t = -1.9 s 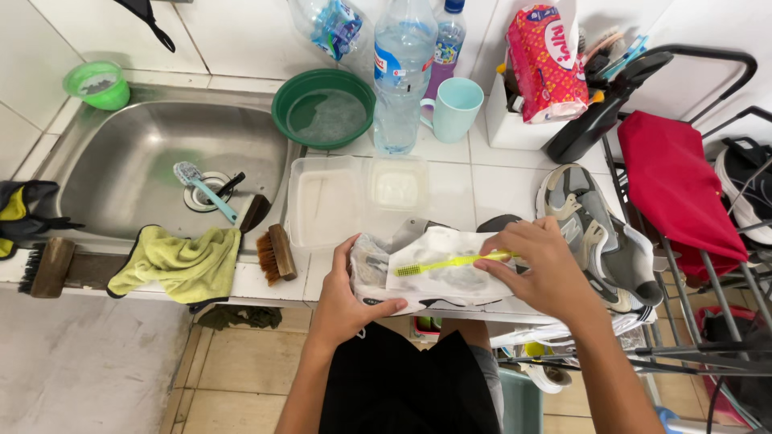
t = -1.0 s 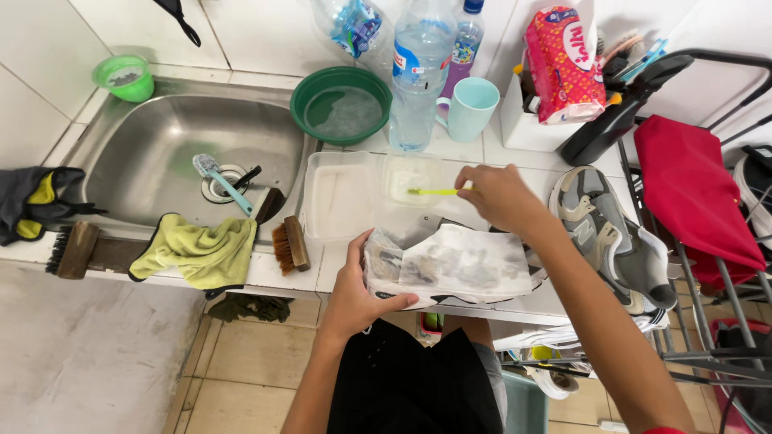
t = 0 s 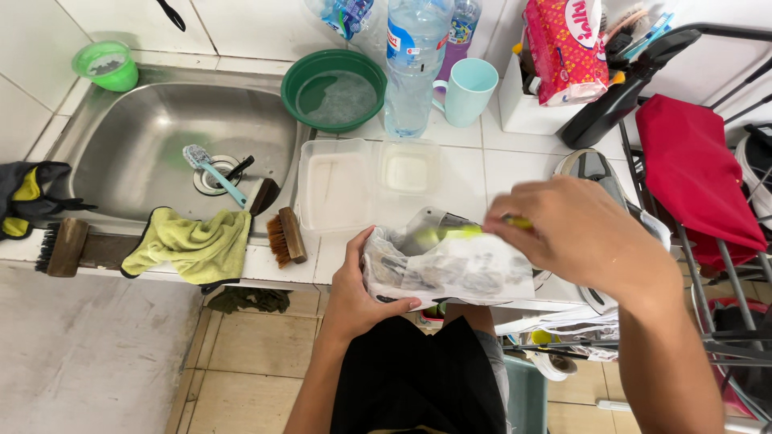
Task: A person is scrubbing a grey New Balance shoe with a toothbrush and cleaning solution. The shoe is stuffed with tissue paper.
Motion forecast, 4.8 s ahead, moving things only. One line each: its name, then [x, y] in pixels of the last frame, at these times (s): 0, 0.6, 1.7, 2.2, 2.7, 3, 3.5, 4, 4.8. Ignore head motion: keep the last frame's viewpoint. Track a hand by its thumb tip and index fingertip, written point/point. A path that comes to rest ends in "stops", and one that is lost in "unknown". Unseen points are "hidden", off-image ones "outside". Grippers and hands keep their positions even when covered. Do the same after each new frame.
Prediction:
yellow-green toothbrush: [480, 228] [441, 181] [503, 209] [505, 213] [544, 206] [550, 294] [499, 178] [506, 202] [550, 298]
right hand: [485, 228]/[493, 229] [456, 183]/[452, 179] [514, 240]/[508, 226] [519, 239]/[520, 233] [593, 214]/[555, 226] [581, 292]/[583, 307] [527, 179]/[530, 200] [533, 202]/[533, 200] [568, 305]/[568, 301]

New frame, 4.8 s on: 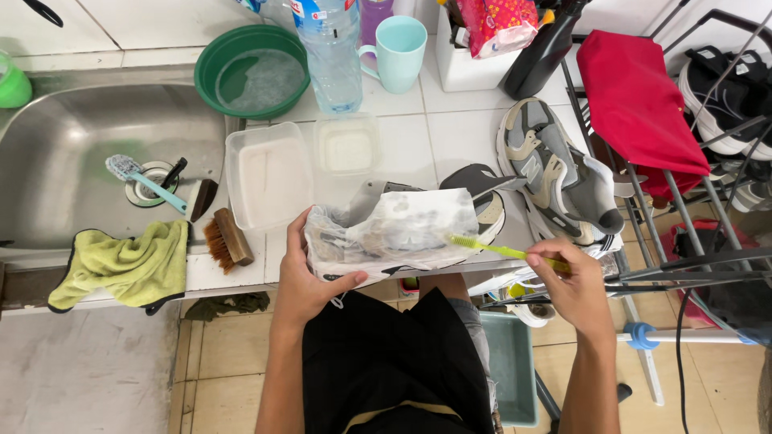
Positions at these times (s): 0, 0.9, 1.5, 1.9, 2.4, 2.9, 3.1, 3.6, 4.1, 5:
yellow-green toothbrush: [508, 252] [523, 261] [475, 169] [377, 147] [464, 243] [485, 260] [495, 266] [494, 223] [371, 149] [518, 262]
left hand: [367, 281]/[312, 210] [365, 279]/[311, 209] [367, 280]/[310, 208] [368, 271]/[316, 204] [364, 276]/[312, 207] [368, 280]/[314, 211] [371, 283]/[317, 214] [366, 280]/[312, 212] [379, 253]/[379, 261] [451, 232]/[445, 221]
right hand: [525, 256]/[525, 253] [543, 265]/[541, 262] [506, 179]/[508, 178] [396, 146]/[390, 145] [484, 262]/[479, 252] [504, 283]/[501, 270] [516, 288]/[513, 277] [524, 247]/[517, 240] [384, 147]/[386, 145] [540, 282]/[535, 275]

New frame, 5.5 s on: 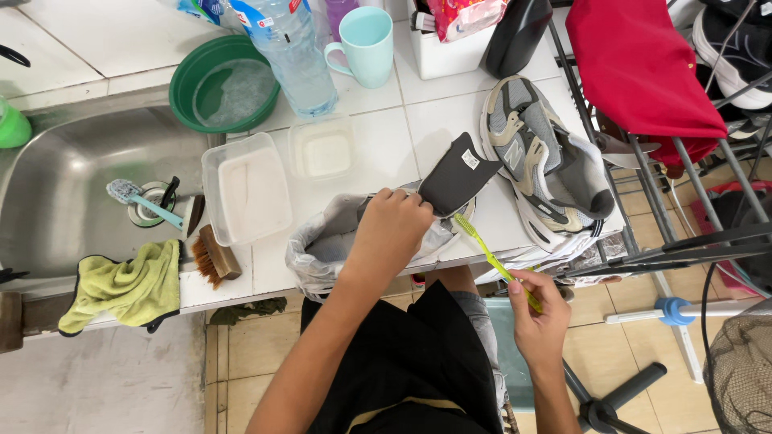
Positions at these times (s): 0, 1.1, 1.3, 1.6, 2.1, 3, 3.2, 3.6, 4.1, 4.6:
yellow-green toothbrush: [497, 264] [482, 266] [479, 233] [373, 151] [361, 151] [385, 246] [384, 246] [389, 216] [390, 198] [440, 213]
grey sneaker covered in tissue: [379, 236] [380, 233] [380, 233] [373, 231] [343, 222] [342, 220] [339, 222] [350, 224] [370, 227] [374, 229]
left hand: [405, 219]/[416, 226] [401, 217]/[399, 206] [374, 264]/[360, 258] [370, 271]/[361, 257] [326, 270]/[335, 277] [343, 264]/[345, 268] [358, 269]/[346, 267] [371, 262]/[350, 271] [369, 262]/[353, 263] [391, 248]/[382, 247]
right hand: [514, 283]/[511, 275] [497, 287]/[498, 277] [499, 256]/[498, 246] [401, 162]/[400, 155] [388, 153]/[392, 152] [398, 256]/[425, 257] [397, 253]/[429, 256] [401, 210]/[443, 220] [412, 200]/[408, 192] [456, 212]/[468, 215]

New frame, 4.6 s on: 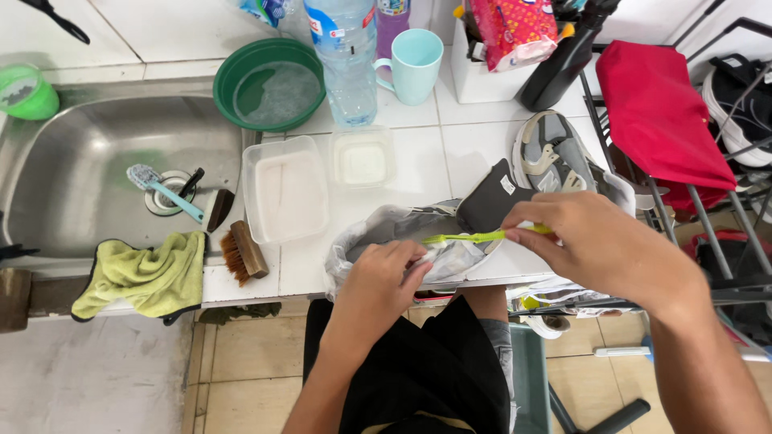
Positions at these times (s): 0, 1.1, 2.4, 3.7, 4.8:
yellow-green toothbrush: [489, 236] [528, 235] [383, 177] stops
grey sneaker covered in tissue: [416, 245] [406, 246] [420, 270] [420, 270] [407, 253]
white tissue sheet: hidden hidden outside [536, 238] [468, 413]
left hand: [428, 265]/[419, 263] [457, 255]/[452, 219] [529, 59]/outside [528, 259]/[523, 225] [377, 315]/[311, 262]
right hand: [504, 237]/[511, 241] [547, 262]/[549, 253] [528, 6]/outside [562, 279]/[616, 183] [505, 406]/[497, 405]

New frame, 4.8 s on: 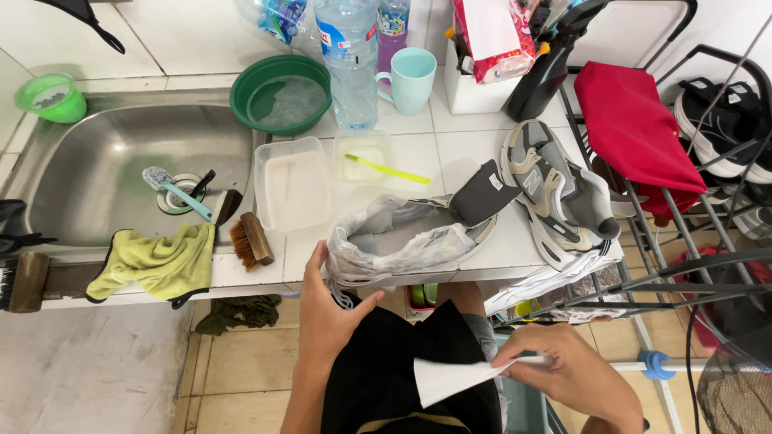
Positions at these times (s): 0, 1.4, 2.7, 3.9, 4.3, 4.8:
grey sneaker covered in tissue: [408, 239] [477, 237] [477, 237] [477, 237] [477, 237] [473, 247]
white tissue sheet: [464, 377] [533, 357] [445, 326] [509, 350] [491, 353] [490, 343]
left hand: [379, 293]/[319, 242] [512, 326]/[492, 286] [420, 288]/[422, 282] [395, 195]/[388, 185] [392, 193]/[382, 178] [392, 210]/[387, 208]
right hand: [498, 370]/[491, 369] [554, 368]/[551, 368] [470, 330]/[468, 309] [547, 352]/[540, 347] [527, 334]/[523, 325] [524, 336]/[519, 332]

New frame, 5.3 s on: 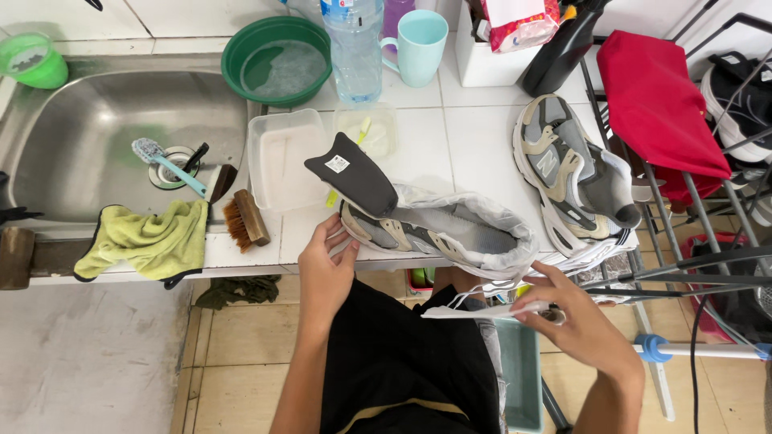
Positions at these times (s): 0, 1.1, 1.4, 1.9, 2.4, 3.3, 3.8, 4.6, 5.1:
white tissue sheet: [485, 312] [457, 316] [433, 290] [433, 259] [429, 235] [434, 230] [429, 235] [427, 239] [435, 239]
left hand: [355, 242]/[339, 215] [419, 317]/[424, 305] [386, 266]/[387, 264] [378, 252]/[377, 237] [385, 239]/[373, 218] [438, 246]/[428, 256] [452, 267]/[445, 269] [480, 249]/[478, 241] [480, 251]/[480, 229]
right hand: [515, 316]/[509, 318] [486, 304]/[485, 298] [491, 281]/[520, 256] [472, 263]/[488, 249] [464, 252]/[478, 239] [477, 252]/[494, 271] [464, 251]/[484, 237] [485, 254]/[481, 239] [508, 222]/[500, 205]

